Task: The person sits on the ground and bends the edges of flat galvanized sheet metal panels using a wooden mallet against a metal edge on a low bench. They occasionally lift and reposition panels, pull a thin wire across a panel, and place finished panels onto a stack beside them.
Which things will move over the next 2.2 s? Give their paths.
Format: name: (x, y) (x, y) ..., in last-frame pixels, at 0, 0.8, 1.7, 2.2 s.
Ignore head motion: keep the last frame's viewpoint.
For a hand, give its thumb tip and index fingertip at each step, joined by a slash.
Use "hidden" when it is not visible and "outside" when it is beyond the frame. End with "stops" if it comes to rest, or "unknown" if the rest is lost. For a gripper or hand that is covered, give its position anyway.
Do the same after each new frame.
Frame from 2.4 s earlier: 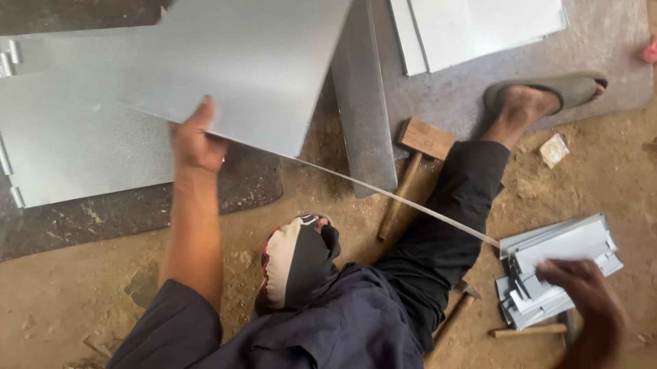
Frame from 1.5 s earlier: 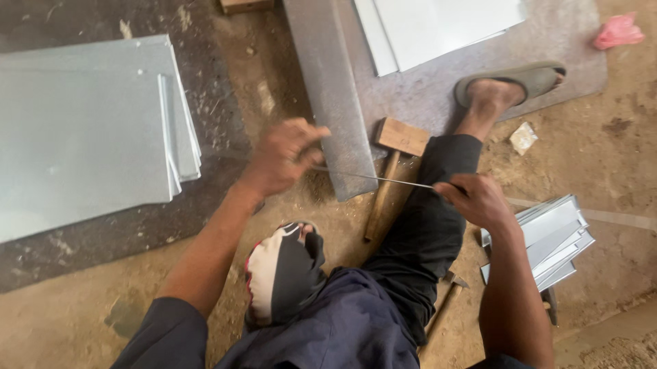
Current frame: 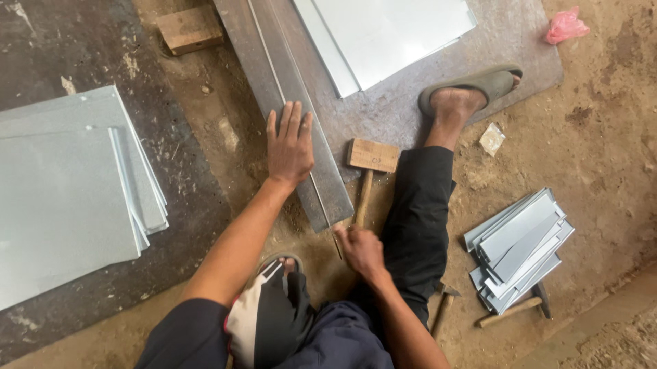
thin metal wire rod: (288, 115) (269, 79) (313, 199) (324, 108)
galvanized sheet metal panel: (390, 26) outside (299, 157) (218, 179)
left hand: (308, 133)/(308, 112) (315, 134)/(310, 109) (260, 172)/(258, 158) (137, 218)/(134, 207)
right hand: (340, 221)/(352, 237) (355, 35)/(358, 34) (326, 235)/(327, 252) (355, 245)/(355, 268)

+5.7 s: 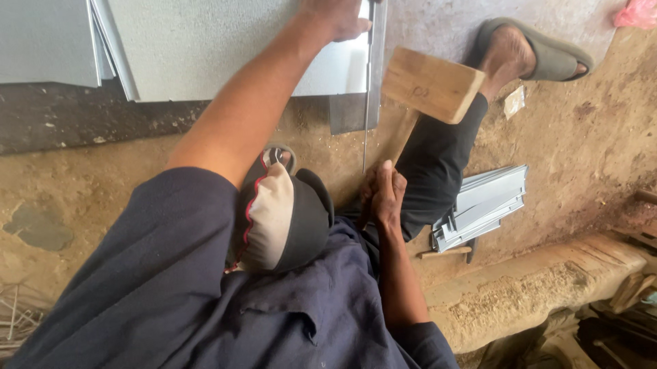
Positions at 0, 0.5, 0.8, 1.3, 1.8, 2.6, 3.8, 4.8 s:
wooden mallet: (416, 111) (393, 119) (403, 123) outside outside outside outside (400, 67)
galvanized sheet metal panel: (226, 36) (230, 22) (232, 14) outside outside outside outside outside
right hand: (383, 159)/(373, 179) (372, 165)/(367, 173) (379, 166)/(372, 177) (406, 92)/(389, 109) (399, 20)/(393, 52) (407, 13)/(387, 50) (389, 85)/(385, 110) (383, 136)/(376, 158)

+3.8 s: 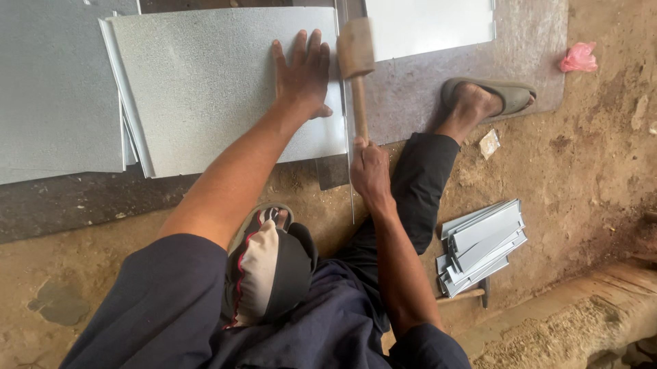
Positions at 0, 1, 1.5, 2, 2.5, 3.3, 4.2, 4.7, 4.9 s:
wooden mallet: (357, 74) (365, 127) (365, 84) (381, 76) (377, 105) (371, 98) (359, 107) (348, 107) (349, 112)
galvanized sheet metal panel: (228, 88) (227, 93) (230, 91) (231, 92) (231, 95) (234, 93) (241, 88) (230, 87) (205, 69)
left hand: (327, 116)/(322, 43) (327, 118)/(322, 47) (328, 119)/(323, 46) (328, 122)/(324, 47) (327, 125)/(324, 49) (327, 125)/(323, 48) (314, 109)/(314, 75) (225, 147)/(238, 146) (234, 137)/(238, 135)
right hand: (361, 142)/(362, 163) (362, 184)/(360, 205) (363, 149)/(366, 176) (374, 141)/(365, 165) (374, 166)/(364, 189) (364, 162)/(361, 181) (360, 164)/(362, 184) (344, 167)/(350, 158) (346, 166)/(343, 178)

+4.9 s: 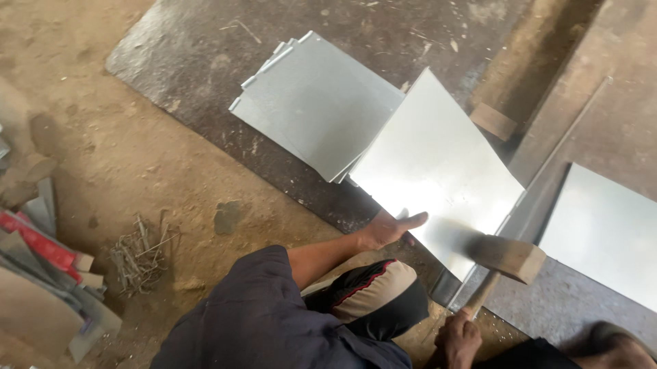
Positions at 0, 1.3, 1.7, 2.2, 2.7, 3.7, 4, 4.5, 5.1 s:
wooden mallet: (497, 271) (471, 311) (477, 304) (486, 285) (494, 278) (525, 250) (549, 239) (540, 218) (529, 248)
galvanized sheet metal panel: (439, 172) (480, 238) (480, 228) (474, 220) (479, 211) (472, 201) (475, 201) (473, 194) (454, 171)
left hand: (422, 214)/(419, 217) (490, 282)/(481, 289) (489, 283)/(479, 290) (482, 276)/(470, 283) (479, 271)/(476, 269) (478, 270)/(478, 265) (475, 269)/(475, 266) (474, 269)/(474, 266) (441, 247)/(445, 246)
right hand: (464, 307)/(452, 317) (429, 348)/(416, 358) (440, 344)/(426, 351) (450, 321)/(436, 328) (457, 312)/(443, 318) (483, 285)/(468, 292) (499, 272)/(480, 279) (499, 256)/(481, 266) (486, 286)/(472, 298)

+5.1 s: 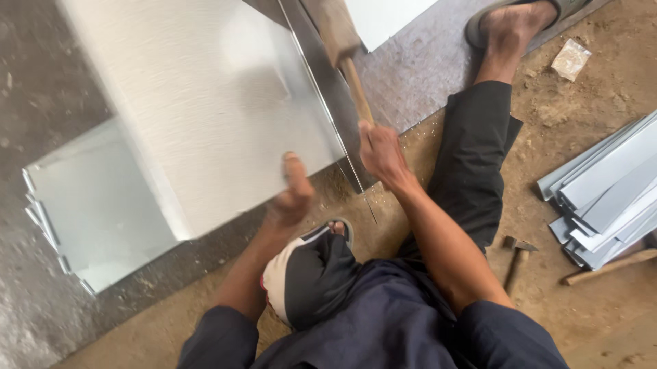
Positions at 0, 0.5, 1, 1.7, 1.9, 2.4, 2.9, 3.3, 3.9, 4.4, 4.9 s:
thin metal wire rod: (311, 78) (311, 78) (311, 78) (311, 78) (311, 78) (311, 78) (311, 78) (311, 78) (324, 68) (343, 145) (371, 160)
wooden mallet: (344, 55) (371, 120) (342, 31) (336, 43) (345, 61) (367, 115) (378, 134) (416, 132) stops
galvanized sheet metal panel: (210, 103) (245, 137) (245, 132) (237, 128) (237, 129) (232, 136) (233, 137) (240, 142) (186, 70) (270, 73) (259, 98)
left hand: (291, 162)/(291, 157) (297, 191)/(307, 201) (332, 112)/(288, 46) (327, 115)/(286, 43) (326, 113)/(284, 44) (331, 119)/(291, 52) (326, 116)/(292, 58) (327, 208)/(334, 199) (244, 140)/(219, 102) (244, 117)/(236, 122) (307, 196)/(316, 191)
right hand: (361, 124)/(369, 142) (393, 176)/(401, 195) (359, 104)/(365, 127) (359, 105)/(371, 131) (368, 122)/(381, 144) (390, 170)/(401, 192) (397, 188)/(411, 206) (402, 188)/(414, 203) (425, 186)/(430, 175) (417, 152)/(422, 154) (378, 152)/(397, 154)

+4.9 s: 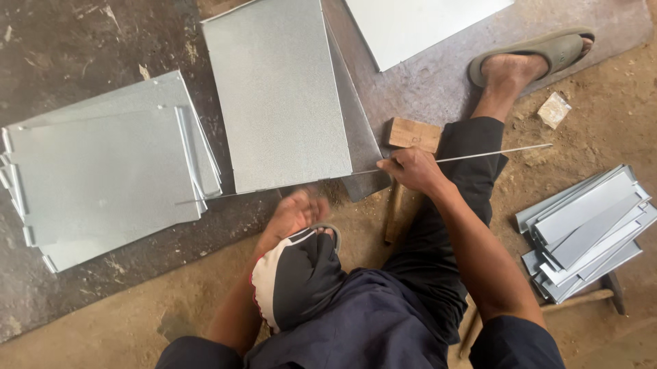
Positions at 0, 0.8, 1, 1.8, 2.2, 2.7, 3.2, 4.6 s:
thin metal wire rod: (370, 171) (344, 188) (531, 202) (507, 233) (425, 175) (338, 112) (342, 112) hidden
wooden mallet: (412, 146) (412, 146) (412, 146) (412, 146) (412, 146) (412, 146) (412, 146) (386, 176)
galvanized sheet metal panel: (277, 97) (244, 85) (222, 89) (264, 139) (264, 139) (264, 139) (264, 137) hidden
left hand: (307, 195)/(315, 192) (234, 131)/(231, 121) (203, 140)/(194, 122) (240, 151)/(228, 134) (339, 113)/(348, 102) (321, 99)/(321, 70) (345, 123)/(344, 106) unknown
right hand: (379, 164)/(396, 169) (547, 269)/(552, 283) (616, 302)/(617, 313) (491, 233)/(502, 244) (439, 172)/(443, 166) (369, 203)/(368, 218) (388, 202)/(401, 206) (395, 226)/(398, 241)

